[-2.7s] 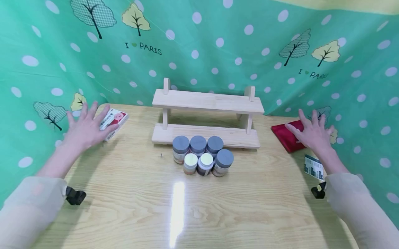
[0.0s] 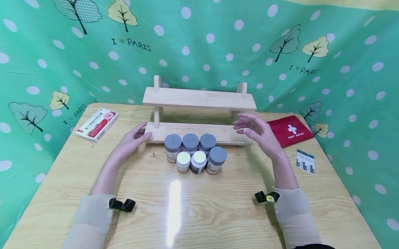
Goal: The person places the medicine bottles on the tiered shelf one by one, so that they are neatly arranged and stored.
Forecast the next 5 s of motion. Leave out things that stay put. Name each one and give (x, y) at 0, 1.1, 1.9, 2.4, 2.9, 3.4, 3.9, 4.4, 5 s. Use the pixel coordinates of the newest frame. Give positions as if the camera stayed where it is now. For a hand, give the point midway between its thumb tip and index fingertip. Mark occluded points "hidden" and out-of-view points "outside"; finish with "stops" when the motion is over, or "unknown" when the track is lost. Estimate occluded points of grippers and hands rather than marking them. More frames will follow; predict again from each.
gray-capped medicine bottle: (216, 160) (216, 160) (216, 160) (216, 161) (217, 161) (223, 158) (229, 151) (235, 133) (232, 109)
right hand: (239, 123) (219, 154) (217, 156) (216, 157) (217, 158) (223, 153) (231, 145) (238, 125) (234, 98)

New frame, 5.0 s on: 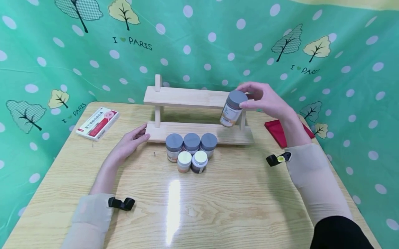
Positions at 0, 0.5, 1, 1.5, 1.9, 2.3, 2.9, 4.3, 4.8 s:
gray-capped medicine bottle: (233, 109) (222, 91) (207, 78) (189, 74) (181, 75) (178, 78) (176, 81) stops
right hand: (236, 98) (224, 78) (207, 64) (188, 59) (180, 61) (175, 64) (172, 67) (209, 81) (217, 109)

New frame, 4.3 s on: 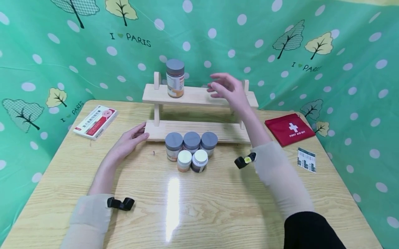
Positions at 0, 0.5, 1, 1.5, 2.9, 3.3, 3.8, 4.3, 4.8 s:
gray-capped medicine bottle: (208, 145) (208, 145) (208, 145) (208, 145) (208, 145) (209, 145) (210, 141) (212, 132) (213, 120)
right hand: (209, 79) (218, 107) (219, 122) (217, 128) (206, 142) (206, 141) (210, 136) (212, 125) (213, 111)

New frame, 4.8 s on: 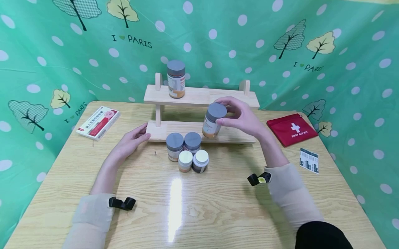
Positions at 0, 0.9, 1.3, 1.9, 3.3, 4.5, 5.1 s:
gray-capped medicine bottle: (214, 120) (211, 87) (210, 80) (207, 80) stops
right hand: (214, 112) (211, 75) (209, 66) (206, 66) (205, 69) (220, 102) (216, 125)

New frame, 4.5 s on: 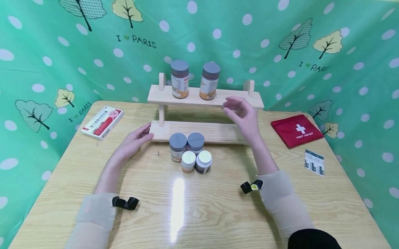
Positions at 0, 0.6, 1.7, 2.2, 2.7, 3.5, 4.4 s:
dark bottle with white cap: (203, 162) (203, 162) (203, 162) (203, 162) (204, 162) (206, 161) (214, 149)
right hand: (224, 102) (219, 126) (203, 156) (202, 159) (202, 159) (204, 156) (214, 143)

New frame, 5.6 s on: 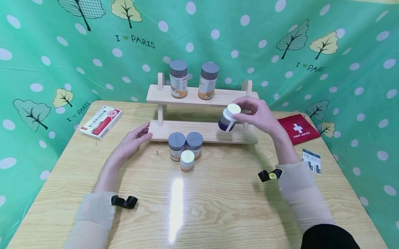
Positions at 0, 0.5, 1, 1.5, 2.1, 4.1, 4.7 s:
dark bottle with white cap: (229, 118) (235, 103) (237, 91) (237, 88) stops
right hand: (231, 110) (238, 94) (239, 81) (239, 77) (238, 78) (250, 93) (225, 118)

